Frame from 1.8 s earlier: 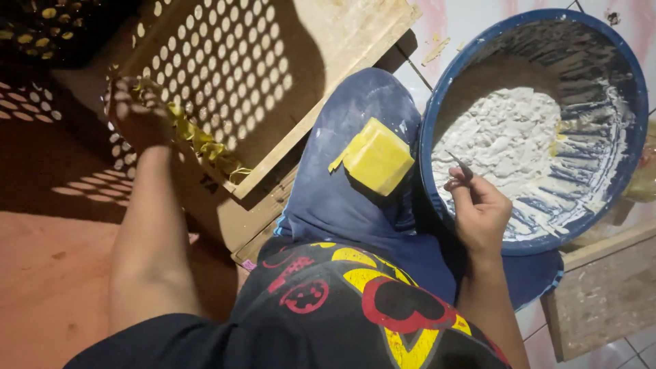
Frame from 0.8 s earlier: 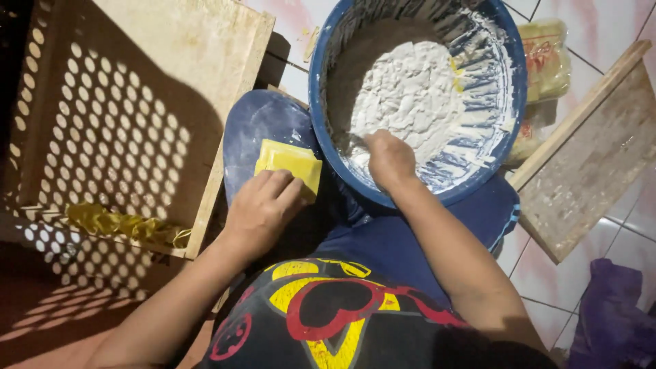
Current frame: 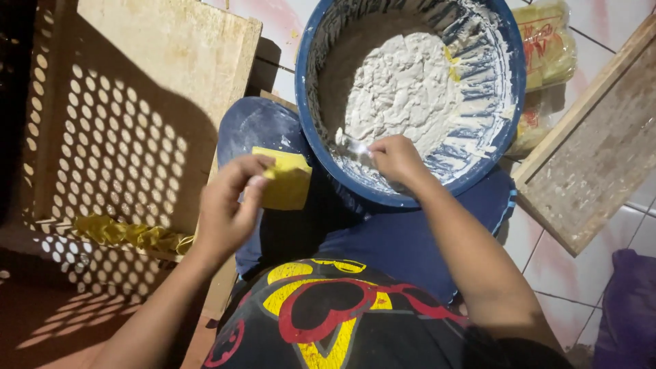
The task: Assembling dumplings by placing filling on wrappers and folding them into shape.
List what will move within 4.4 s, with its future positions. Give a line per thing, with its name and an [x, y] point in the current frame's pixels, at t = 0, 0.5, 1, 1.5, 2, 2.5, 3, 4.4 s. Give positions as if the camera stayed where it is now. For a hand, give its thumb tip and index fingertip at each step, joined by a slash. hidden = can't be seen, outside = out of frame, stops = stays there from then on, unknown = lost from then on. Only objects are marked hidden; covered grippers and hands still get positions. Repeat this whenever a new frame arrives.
metal fork: [361, 149] [355, 151] [361, 137] [389, 140] [371, 136] [356, 136] [352, 150] [404, 138]
yellow dumpling wrapper: [281, 170] [266, 133] [341, 133] [279, 100] [293, 112] [316, 125] [351, 136] [359, 156]
left hand: [265, 177]/[268, 178] [231, 123]/[245, 122] [311, 114]/[331, 124] [240, 86]/[266, 86] [256, 100]/[279, 97] [285, 112]/[307, 109] [333, 114]/[346, 130] [346, 147]/[350, 136]
right hand: [374, 161]/[367, 158] [371, 162]/[364, 159] [369, 159]/[368, 145] [403, 150]/[399, 147] [385, 149]/[378, 146] [376, 154]/[372, 144] [350, 147]/[353, 140] [374, 150]/[373, 142]

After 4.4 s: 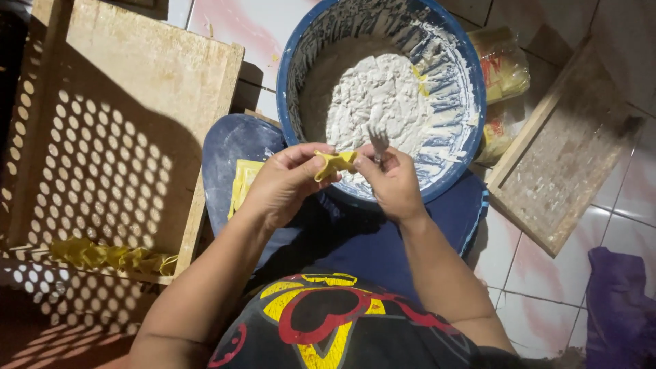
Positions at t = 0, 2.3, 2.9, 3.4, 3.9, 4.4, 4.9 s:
metal fork: [379, 147] [365, 150] [353, 156] [352, 151] [349, 147] [345, 149] [341, 158]
yellow dumpling wrapper: [336, 163] hidden [44, 248] stops
yellow dumpling wrapper: [247, 180] [247, 180] [267, 185] [253, 142] [279, 143] [267, 144] [271, 144]
left hand: [326, 157]/[330, 147] [106, 206]/[94, 196] [280, 212]/[281, 213] [242, 142]/[243, 139] [254, 139]/[272, 148] [239, 141]/[260, 138] [244, 137]/[258, 148]
right hand: [353, 159]/[351, 152] [381, 160]/[376, 155] [366, 160]/[361, 160] [363, 164]/[359, 154] [362, 159]/[356, 151] [363, 154]/[359, 156] [357, 160]/[351, 162]

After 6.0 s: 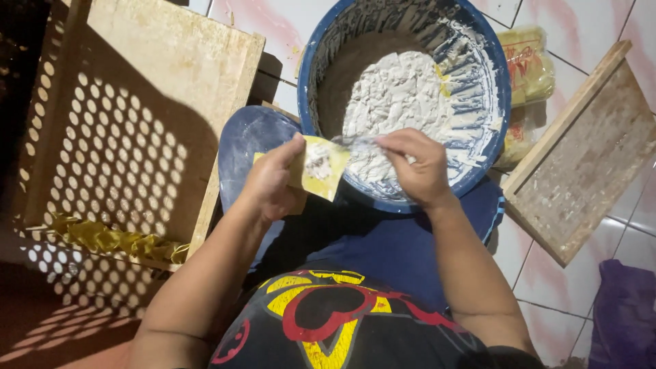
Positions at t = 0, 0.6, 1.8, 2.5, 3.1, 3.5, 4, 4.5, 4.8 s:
metal fork: [365, 141] [352, 170] [392, 149] [351, 168] [377, 143] [382, 141] [389, 148] [382, 162] [366, 159]
yellow dumpling wrapper: [320, 166] [335, 165] [344, 164] [182, 188] [50, 207] [26, 215] [33, 217] [42, 219] [42, 219]
yellow dumpling wrapper: [272, 178] [272, 178] [272, 178] [272, 178] [272, 178] [272, 178] [272, 178] [272, 178] [289, 178]
left hand: [301, 133]/[312, 149] [328, 142]/[341, 161] [337, 160]/[338, 152] [330, 179]/[335, 146] [43, 207]/[41, 199] outside [87, 170]/[82, 180] [303, 207]/[306, 205] [299, 201]/[297, 203]
right hand: [380, 148]/[375, 142] [343, 169]/[345, 154] [359, 158]/[357, 153] [338, 160]/[337, 158] [359, 156]/[357, 161] [368, 154]/[365, 150] [403, 161]/[400, 156] [393, 165]/[394, 167] [379, 164]/[373, 165]

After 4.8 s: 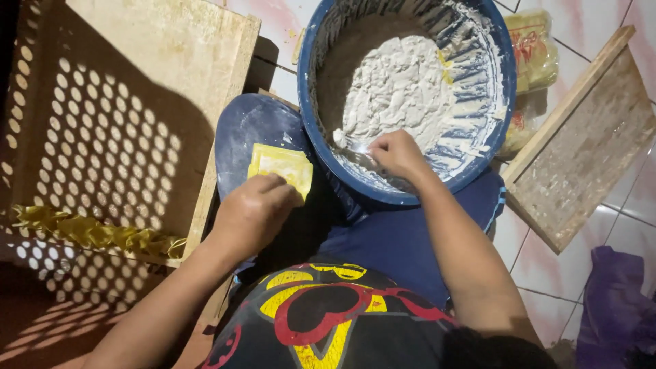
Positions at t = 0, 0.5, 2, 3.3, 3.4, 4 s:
metal fork: [362, 149] [339, 148] [343, 174] [327, 141] [358, 139] [369, 127]
yellow dumpling wrapper: [282, 170] [312, 139] [336, 155] [254, 161] [187, 159] hidden
left hand: [292, 195]/[290, 196] [279, 126]/[296, 125] [341, 160]/[342, 142] [264, 166]/[256, 145] [204, 167]/[190, 156] [176, 214]/[172, 215]
right hand: [376, 154]/[370, 155] [355, 163]/[353, 154] [340, 159]/[338, 156] [334, 153]/[328, 143] [350, 147]/[346, 136] [381, 145]/[376, 137]

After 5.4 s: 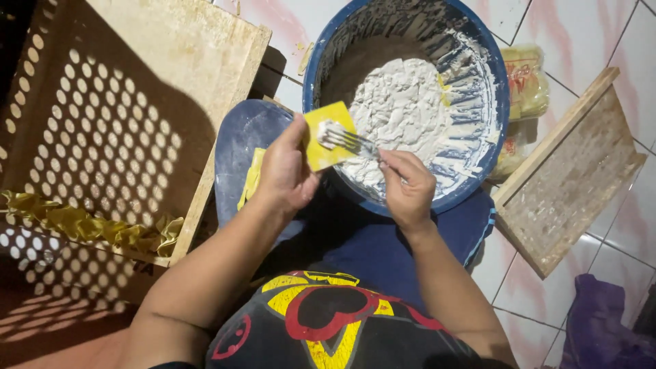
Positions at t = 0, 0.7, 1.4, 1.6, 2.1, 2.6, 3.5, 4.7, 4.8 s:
metal fork: [361, 147] [385, 144] [393, 138] [403, 133] [380, 139] [387, 124] [386, 129] [377, 144] [369, 148]
yellow dumpling wrapper: [330, 135] [352, 145] [366, 152] [368, 153] [375, 146] [190, 129] hidden [155, 230] [155, 230]
yellow dumpling wrapper: [253, 176] [253, 176] [253, 176] [253, 176] [253, 176] [253, 176] [253, 176] [290, 131] [312, 133]
left hand: [295, 116]/[316, 119] [332, 126]/[354, 140] [360, 151]/[361, 139] [363, 150]/[362, 139] [369, 159]/[382, 140] [197, 143]/[190, 125] [142, 216]/[144, 216] [259, 119]/[272, 125] [275, 114]/[290, 134]
right hand: [381, 162]/[379, 151] [366, 145]/[371, 146] [383, 146]/[379, 139] [383, 148]/[382, 153] [379, 143]/[377, 140] [382, 142]/[379, 132] [393, 145]/[389, 136] [386, 160]/[381, 150] [379, 163]/[376, 154]

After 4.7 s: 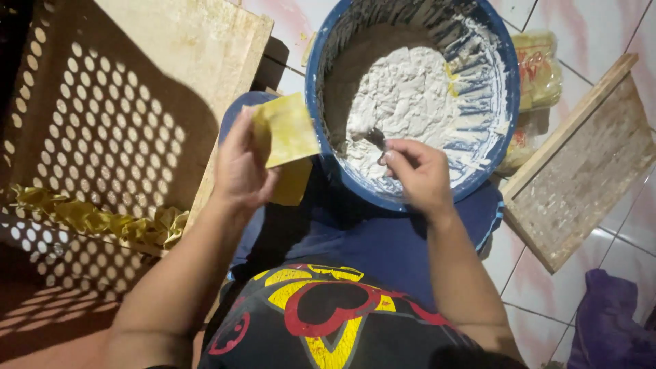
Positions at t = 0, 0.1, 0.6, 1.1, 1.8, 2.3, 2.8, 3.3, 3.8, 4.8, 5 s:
metal fork: [377, 139] [369, 143] [382, 145] [358, 143] [369, 151] [406, 129] [395, 146] [390, 139] [368, 127] [384, 163] [376, 164]
yellow dumpling wrapper: [285, 129] [308, 130] [320, 130] [346, 158] [364, 145] [376, 148] [391, 141] [278, 130] [107, 201] [152, 217] [152, 217]
left hand: [255, 116]/[269, 123] [272, 111]/[288, 131] [283, 111]/[304, 116] [339, 121]/[352, 133] [358, 151]/[357, 136] [362, 145]/[360, 135] [369, 158]/[380, 133] [283, 142]/[281, 125] [116, 202]/[111, 201] [301, 196]/[300, 193] [301, 194]/[299, 194]
right hand: [386, 155]/[382, 145] [379, 159]/[376, 149] [386, 153]/[381, 146] [350, 151]/[358, 139] [361, 143]/[361, 144] [386, 146]/[382, 143] [376, 147]/[377, 143] [380, 149]/[378, 135] [364, 143]/[357, 147] [398, 167]/[399, 169] [388, 163]/[387, 166]

